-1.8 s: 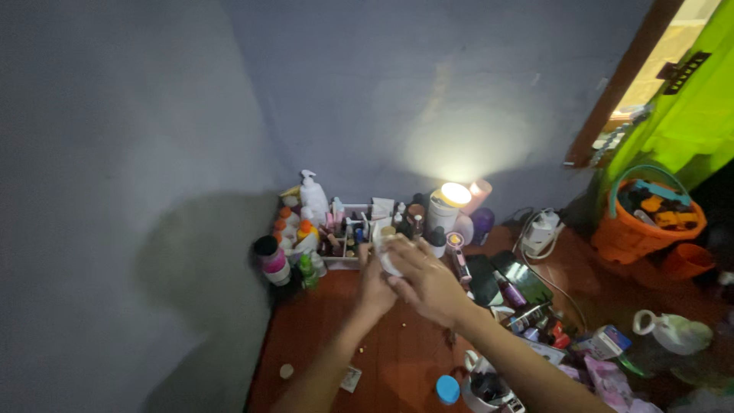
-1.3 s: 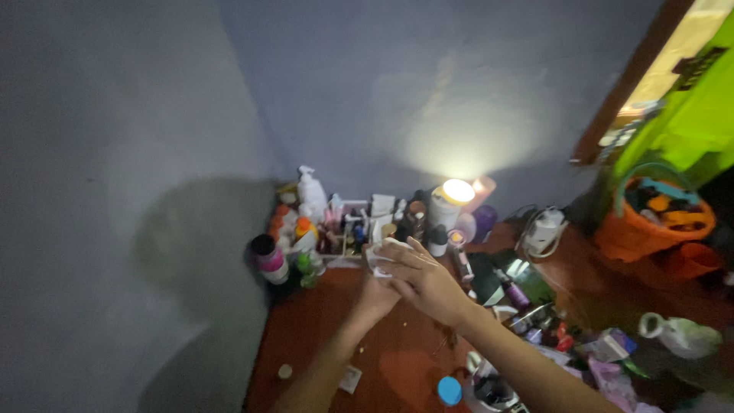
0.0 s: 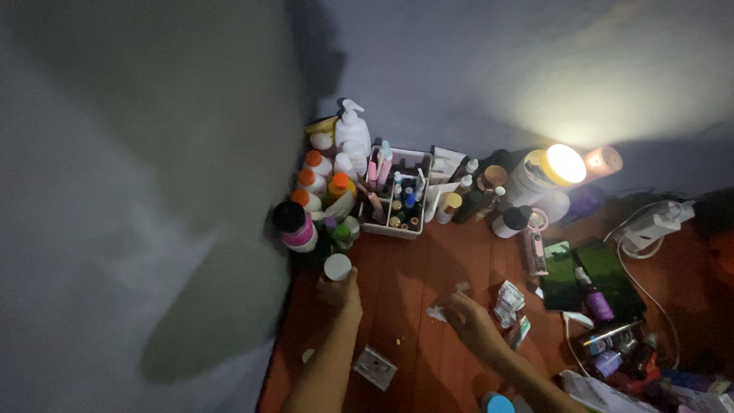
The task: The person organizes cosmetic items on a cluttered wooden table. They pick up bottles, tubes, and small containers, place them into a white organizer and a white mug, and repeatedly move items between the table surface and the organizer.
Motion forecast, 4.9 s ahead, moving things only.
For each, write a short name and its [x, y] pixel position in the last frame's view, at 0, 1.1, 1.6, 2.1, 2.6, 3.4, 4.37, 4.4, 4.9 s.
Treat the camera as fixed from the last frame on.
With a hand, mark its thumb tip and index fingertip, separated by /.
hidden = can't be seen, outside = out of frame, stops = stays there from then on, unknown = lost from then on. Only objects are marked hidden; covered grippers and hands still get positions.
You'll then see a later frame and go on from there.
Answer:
white wet wipe: [438, 312] [516, 376] outside [617, 378] [685, 392] [559, 325] [406, 261] [407, 260] [417, 275]
small blue-lidded jar: [499, 405] [499, 405] [489, 409] [565, 362] [599, 335] [508, 297] [347, 269] [346, 269] [333, 265]
left hand: [354, 270]/[321, 278] [466, 394]/[473, 366] outside/[487, 391] [570, 381]/[566, 340] [601, 360]/[620, 324] [527, 325]/[522, 276] [360, 280]/[340, 255] [357, 280]/[337, 256] [344, 276]/[319, 255]
right hand: [444, 311]/[437, 306] [527, 384]/[517, 374] outside/[560, 412] [626, 393]/[622, 380] outside/[680, 383] [557, 356]/[539, 321] [424, 262]/[407, 257] [424, 262]/[408, 257] [432, 280]/[419, 272]

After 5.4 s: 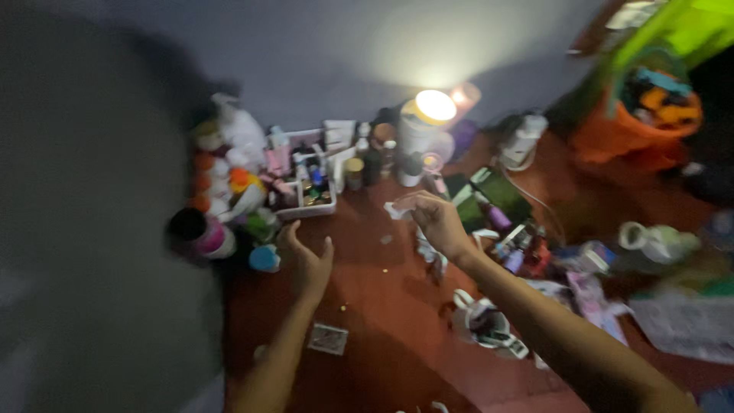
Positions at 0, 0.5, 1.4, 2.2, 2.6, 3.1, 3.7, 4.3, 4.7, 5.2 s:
white wet wipe: [397, 209] [553, 229] hidden [485, 364] [472, 351] [476, 353] [475, 330] [498, 325] [491, 335] [500, 298]
white mug: [479, 322] [479, 322] [473, 316] [456, 343] [453, 375] [410, 378] [439, 327] [465, 333] [442, 334] [481, 343]
white rectangular case: hidden hidden hidden [482, 306] [483, 303] [487, 311] hidden hidden [527, 361] [527, 361]
left hand: [328, 239]/[295, 221] [453, 233]/[446, 208] [447, 305]/[468, 285] [465, 326]/[449, 330] [465, 356]/[444, 366] [430, 345]/[419, 364] [442, 354]/[431, 305] [461, 364]/[460, 305] [441, 366]/[436, 309] [480, 370]/[478, 312]
right hand: [408, 210]/[395, 207] [567, 230]/[555, 223] [500, 345]/[497, 309] [479, 324]/[468, 340] [479, 309]/[469, 326] [485, 320]/[491, 319] [495, 312]/[486, 307] [480, 318]/[479, 298] [501, 306]/[500, 286] [521, 298]/[508, 285]

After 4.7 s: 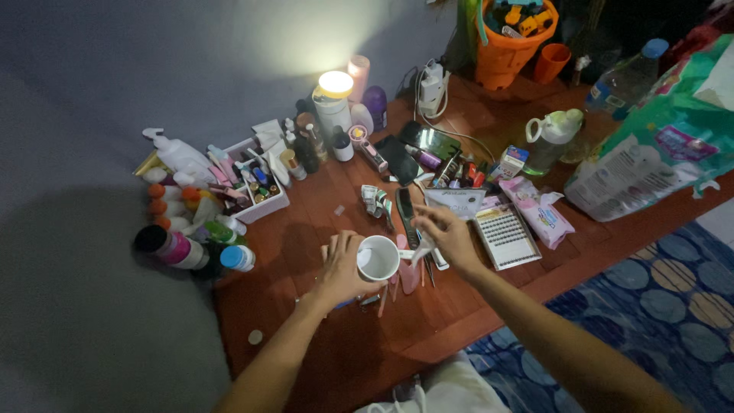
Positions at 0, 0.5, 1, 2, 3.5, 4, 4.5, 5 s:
white wet wipe: [420, 249] [429, 221] hidden hidden hidden hidden [479, 172] [451, 176]
white mug: [377, 259] [395, 247] [457, 199] [423, 187] [441, 154] [448, 174] [411, 201] [412, 201]
left hand: [383, 286]/[366, 240] [405, 272]/[380, 220] [474, 232]/[419, 170] [396, 183]/[429, 165] [420, 125]/[431, 111] [425, 146]/[428, 135] [374, 173]/[420, 168] [372, 187]/[415, 177]
right hand: [419, 221]/[417, 207] [445, 215]/[433, 208] [481, 176]/[449, 179] [477, 211]/[471, 200] [443, 154]/[421, 147] [453, 210]/[424, 189] [509, 176]/[496, 169] [475, 210]/[464, 192]

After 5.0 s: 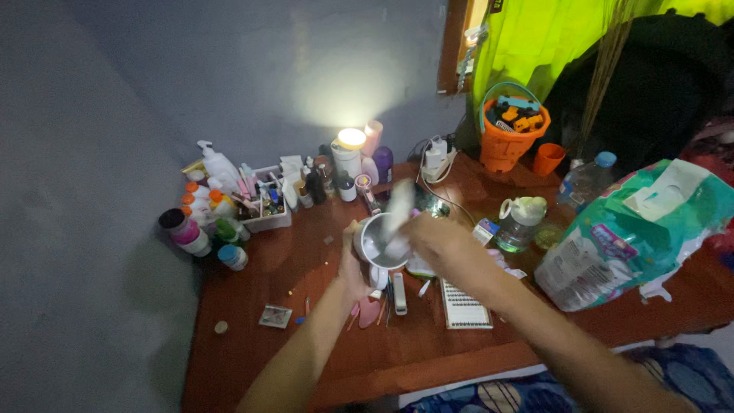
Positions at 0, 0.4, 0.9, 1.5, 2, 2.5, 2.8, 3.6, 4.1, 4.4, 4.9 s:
white wet wipe: [398, 218] [371, 227] [343, 237] [316, 247] [285, 293] [272, 272] [271, 266] [271, 259] [323, 254] [364, 274] [392, 336]
white mug: [382, 242] [360, 250] [356, 242] [304, 263] [271, 281] [261, 254] [259, 248] stops
left hand: [349, 222]/[389, 224] [335, 228]/[371, 238] [321, 224]/[360, 233] [270, 249]/[309, 243] [241, 289]/[270, 276] [241, 263]/[263, 259] [252, 256]/[271, 252] [256, 252]/[262, 254] [285, 248]/[285, 242] [332, 272]/[336, 270] [328, 332]/[326, 319]
right hand: [413, 249]/[406, 233] [385, 266]/[380, 262] [374, 266]/[354, 263] [332, 253]/[322, 246] [278, 268]/[269, 276] [268, 252]/[268, 252] [266, 251]/[271, 257] [269, 242]/[274, 247] [328, 234]/[328, 236] [367, 264]/[367, 255] [390, 322]/[388, 327]

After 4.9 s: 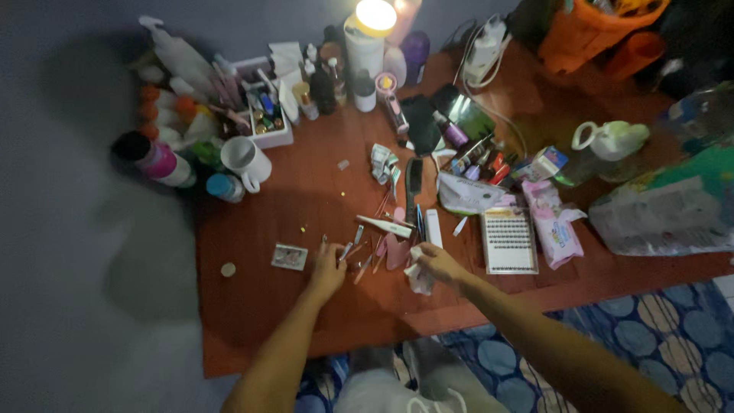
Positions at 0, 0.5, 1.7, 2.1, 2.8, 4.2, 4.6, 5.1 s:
silver nail clipper: [348, 268] [348, 268] [348, 268] [348, 268] hidden [355, 259] [343, 256] [257, 154]
small metal grooming tool: [345, 251] [343, 250] [312, 196] [248, 133] hidden hidden hidden hidden
left hand: [343, 261]/[340, 247] [341, 258]/[339, 247] [304, 207]/[306, 202] [248, 174]/[248, 167] [233, 167]/[221, 145] [349, 272]/[351, 257] [346, 265]/[341, 254] [261, 173]/[259, 166]
right hand: [414, 254]/[411, 258] [417, 294]/[410, 272] [319, 183]/[317, 185] [252, 142]/[248, 141] [250, 168]/[243, 165] [362, 264]/[356, 252] [354, 255]/[357, 251] [265, 152]/[252, 145]

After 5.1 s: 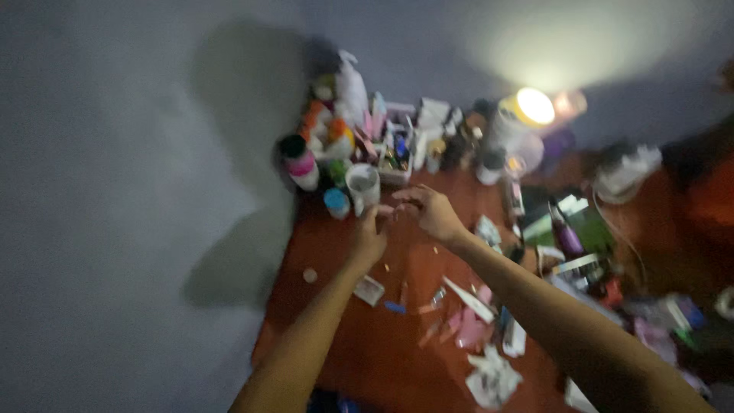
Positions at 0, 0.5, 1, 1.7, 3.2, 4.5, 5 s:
white digital thermometer: [470, 299] [470, 299] [470, 299] [470, 299] [457, 259] [359, 152] [370, 142]
left hand: [388, 219]/[389, 212] [355, 191]/[353, 185] [355, 195]/[353, 188] [387, 203]/[386, 193] [433, 269]/[438, 257] [364, 167]/[362, 153] [378, 161]/[372, 141]
right hand: [402, 204]/[395, 195] [373, 162]/[371, 161] [375, 197]/[365, 199] [418, 194]/[404, 182] [477, 271]/[472, 261] [369, 148]/[360, 143] [413, 141]/[408, 135]

